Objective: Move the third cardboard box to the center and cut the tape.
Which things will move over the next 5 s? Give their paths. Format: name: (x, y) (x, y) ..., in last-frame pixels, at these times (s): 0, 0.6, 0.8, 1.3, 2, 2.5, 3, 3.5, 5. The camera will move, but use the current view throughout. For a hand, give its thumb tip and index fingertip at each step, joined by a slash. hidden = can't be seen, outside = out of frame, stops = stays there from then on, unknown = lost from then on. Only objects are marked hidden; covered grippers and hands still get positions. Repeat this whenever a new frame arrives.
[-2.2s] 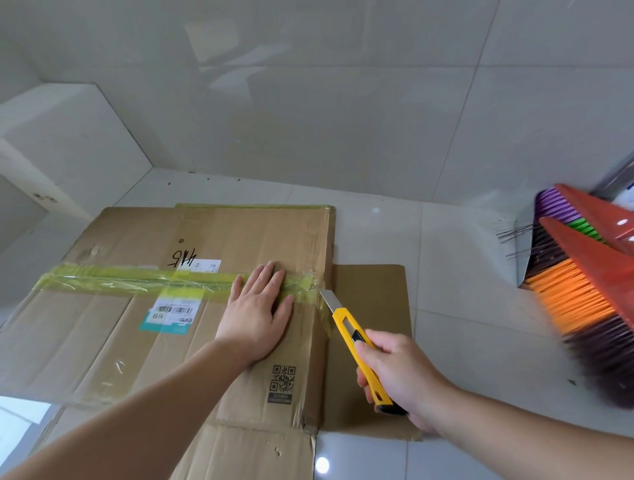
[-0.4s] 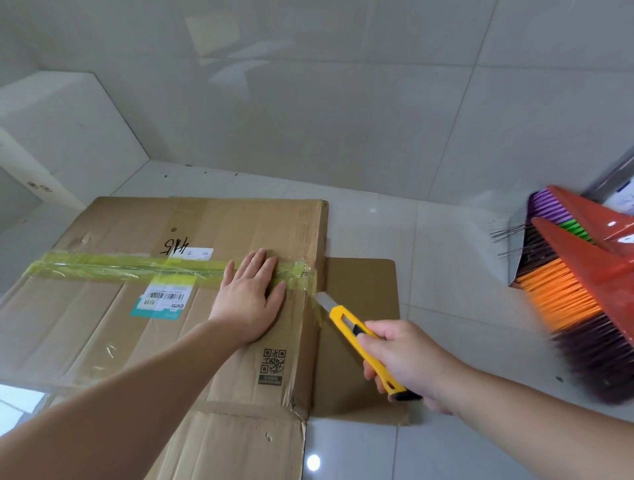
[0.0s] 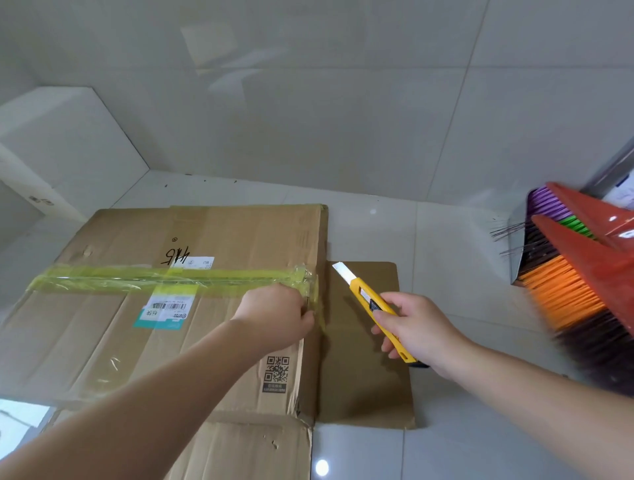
brown cardboard box with yellow tape: (178, 297) (178, 297) (178, 297) (178, 297) (178, 297) (201, 292) (177, 292) (133, 304) (65, 339)
yellow utility knife: (378, 315) (375, 317) (366, 333) (363, 320) (358, 277) (299, 274) (273, 237) (240, 255) (210, 289)
left hand: (308, 305)/(285, 321) (298, 303)/(281, 320) (298, 303)/(283, 321) (297, 304)/(285, 321) (222, 257)/(215, 258) (46, 325)/(15, 350) (47, 372)/outside (41, 344)/(4, 324) (34, 351)/outside
right hand: (377, 313)/(366, 312) (390, 328)/(363, 304) (389, 347)/(362, 326) (384, 341)/(357, 313) (355, 295)/(367, 306) (305, 284)/(315, 294) (283, 245)/(292, 251) (247, 269)/(261, 267) (206, 292)/(215, 296)

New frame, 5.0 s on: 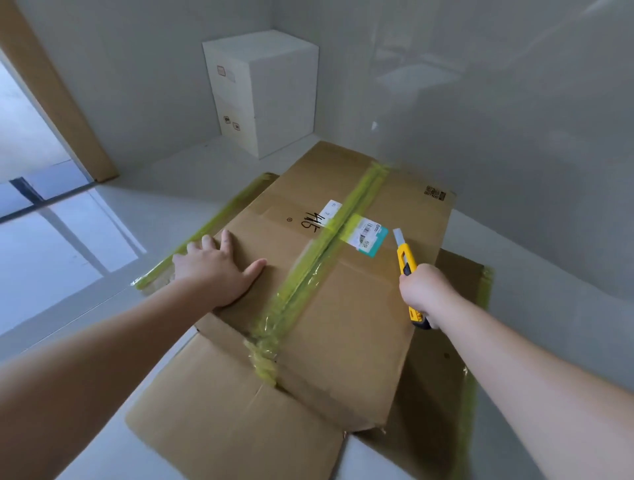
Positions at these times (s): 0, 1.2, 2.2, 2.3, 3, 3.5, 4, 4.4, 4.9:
brown cardboard box with yellow tape: (325, 265) (379, 257) (392, 264) (388, 263) (386, 265) (391, 268) (392, 274) stops
yellow utility knife: (409, 275) (468, 342) (452, 359) (450, 361) (434, 376) (419, 391) (384, 436) (461, 423) (491, 362)
left hand: (264, 257)/(227, 228) (369, 326)/(357, 331) (389, 331)/(371, 330) (381, 330)/(367, 334) (384, 330)/(371, 333) (387, 324)/(370, 332) (387, 315)/(370, 325) (389, 316)/(370, 322) (394, 326)/(383, 333)
right hand: (406, 277)/(409, 283) (466, 331)/(476, 317) (448, 347)/(448, 322) (444, 350)/(442, 324) (425, 364)/(413, 356) (407, 377)/(396, 362) (375, 423)/(363, 386) (456, 427)/(447, 421) (478, 361)/(478, 364)

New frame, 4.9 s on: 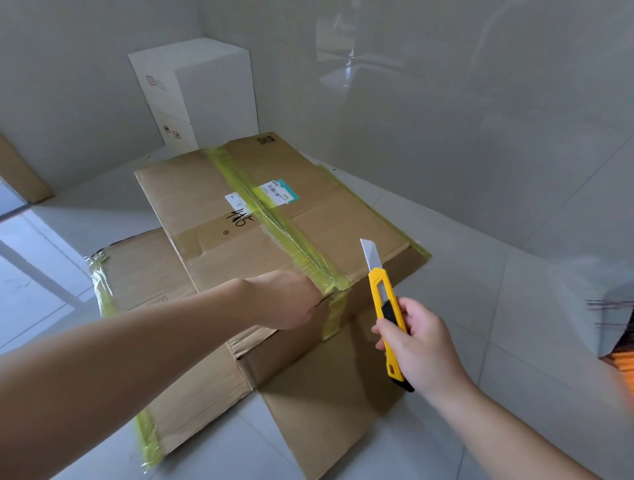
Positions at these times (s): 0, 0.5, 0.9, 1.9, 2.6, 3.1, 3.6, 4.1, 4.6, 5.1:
brown cardboard box with yellow tape: (272, 242) (308, 303) (312, 296) (326, 297) (320, 299) (329, 307) (333, 311) stops
yellow utility knife: (388, 317) (385, 285) (360, 296) (271, 220) (260, 221) (268, 226) (271, 228) (275, 234) (278, 242) (275, 232)
left hand: (311, 300)/(301, 308) (326, 310)/(314, 315) (234, 234)/(212, 218) (241, 212)/(234, 206) (242, 214)/(234, 206) (246, 215)/(241, 226) (246, 218)/(239, 228) (249, 217)/(241, 224) (247, 218)/(240, 225) (243, 211)/(234, 220)
right hand: (378, 319)/(377, 321) (379, 291)/(378, 292) (355, 302)/(356, 304) (276, 225)/(271, 212) (272, 228)/(260, 210) (281, 231)/(271, 222) (284, 234)/(274, 226) (290, 243)/(276, 225) (289, 252)/(278, 222) (286, 242)/(273, 213)

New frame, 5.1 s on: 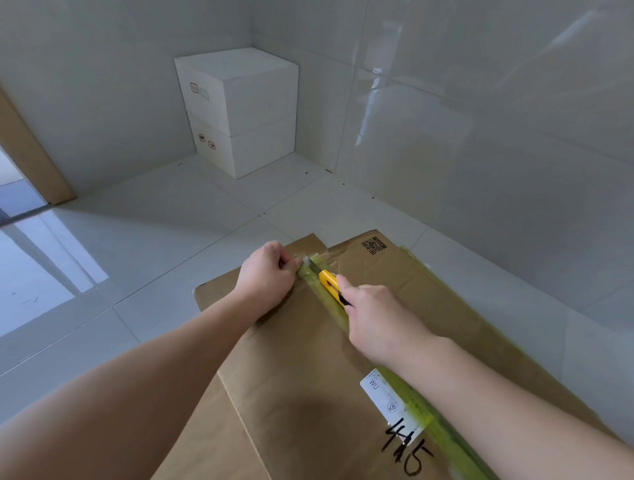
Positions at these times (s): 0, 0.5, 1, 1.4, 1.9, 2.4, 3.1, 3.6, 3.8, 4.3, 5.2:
brown cardboard box with yellow tape: (398, 394) (398, 395) (394, 396) (398, 399) (398, 395) (399, 416) (407, 421) (409, 423) (410, 423) (413, 428) (365, 385)
yellow utility knife: (335, 288) (334, 296) (336, 301) (346, 311) (360, 331) (361, 335) (386, 365) (403, 385) (417, 401) (427, 413) (389, 381)
left hand: (295, 255)/(285, 265) (288, 258)/(280, 266) (287, 260)/(280, 269) (287, 260)/(281, 268) (286, 260)/(281, 267) (296, 298)/(320, 298) (314, 310)/(340, 308) (327, 320)/(348, 317) (332, 323)/(346, 317) (348, 342)/(358, 336) (322, 336)/(338, 329)
right hand: (349, 304)/(333, 265) (358, 315)/(335, 267) (364, 318)/(334, 274) (372, 330)/(347, 289) (382, 354)/(359, 305) (399, 364)/(361, 308) (426, 397)/(386, 338) (426, 412)/(404, 355) (446, 431)/(416, 370) (458, 443)/(427, 381) (423, 405)/(385, 350)

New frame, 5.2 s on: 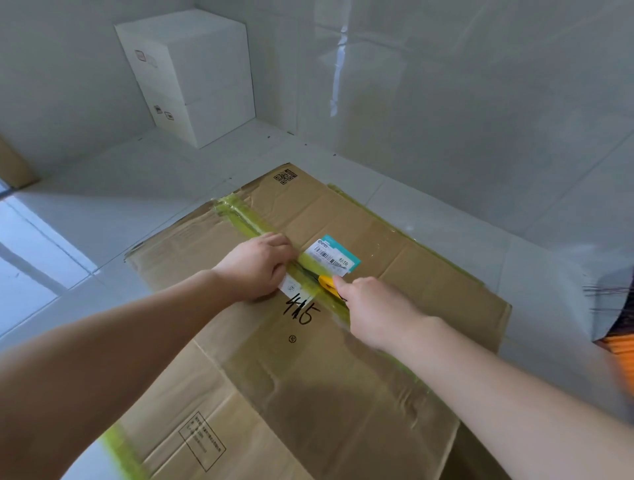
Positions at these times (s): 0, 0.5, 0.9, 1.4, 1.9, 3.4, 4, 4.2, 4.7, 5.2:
yellow utility knife: (334, 288) (383, 328) (385, 330) (385, 331) (425, 361) (519, 428) (559, 461) (581, 445) (477, 274) (481, 220)
left hand: (276, 261)/(293, 256) (278, 265)/(295, 259) (314, 291)/(335, 286) (323, 300)/(342, 301) (323, 302)/(342, 303) (391, 352)/(396, 357) (396, 352)/(397, 359) (421, 333)/(428, 331) (469, 286)/(467, 301) (478, 225)/(471, 247)
right hand: (360, 301)/(331, 266) (405, 338)/(375, 299) (407, 340)/(378, 301) (410, 340)/(380, 298) (463, 378)/(420, 328) (571, 452)/(510, 388) outside/(545, 424) outside/(565, 414) (482, 283)/(525, 278) (513, 231)/(477, 207)

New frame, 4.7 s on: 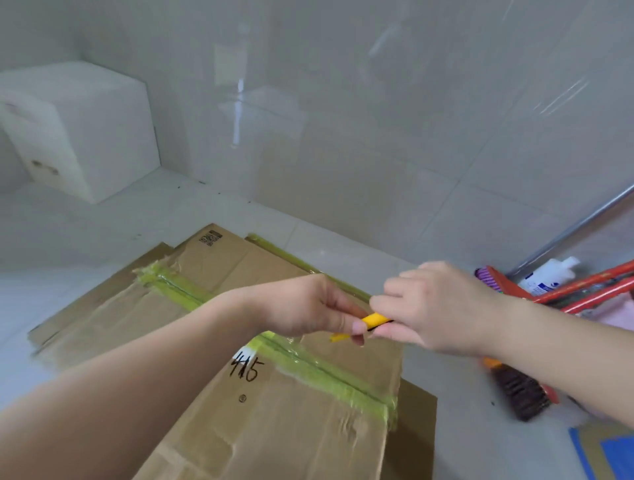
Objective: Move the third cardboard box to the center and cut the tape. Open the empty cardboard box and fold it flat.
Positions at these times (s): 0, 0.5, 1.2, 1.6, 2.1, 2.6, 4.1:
brown cardboard box with yellow tape: (253, 356) (253, 356) (253, 356) (253, 356) (253, 356) (253, 356) (247, 383)
yellow utility knife: (369, 323) (368, 277) (409, 261) (384, 254) (376, 264) stops
left hand: (366, 329)/(366, 338) (367, 279)/(365, 294) (402, 262)/(401, 275) (372, 261)/(368, 256) (367, 267)/(368, 264) (298, 291)/(296, 289) (193, 471)/outside
right hand: (373, 327)/(397, 317) (389, 277)/(366, 263) (412, 268)/(396, 254) (388, 259)/(380, 251) (380, 272)/(381, 272) (308, 274)/(295, 266) (276, 349)/(257, 340)

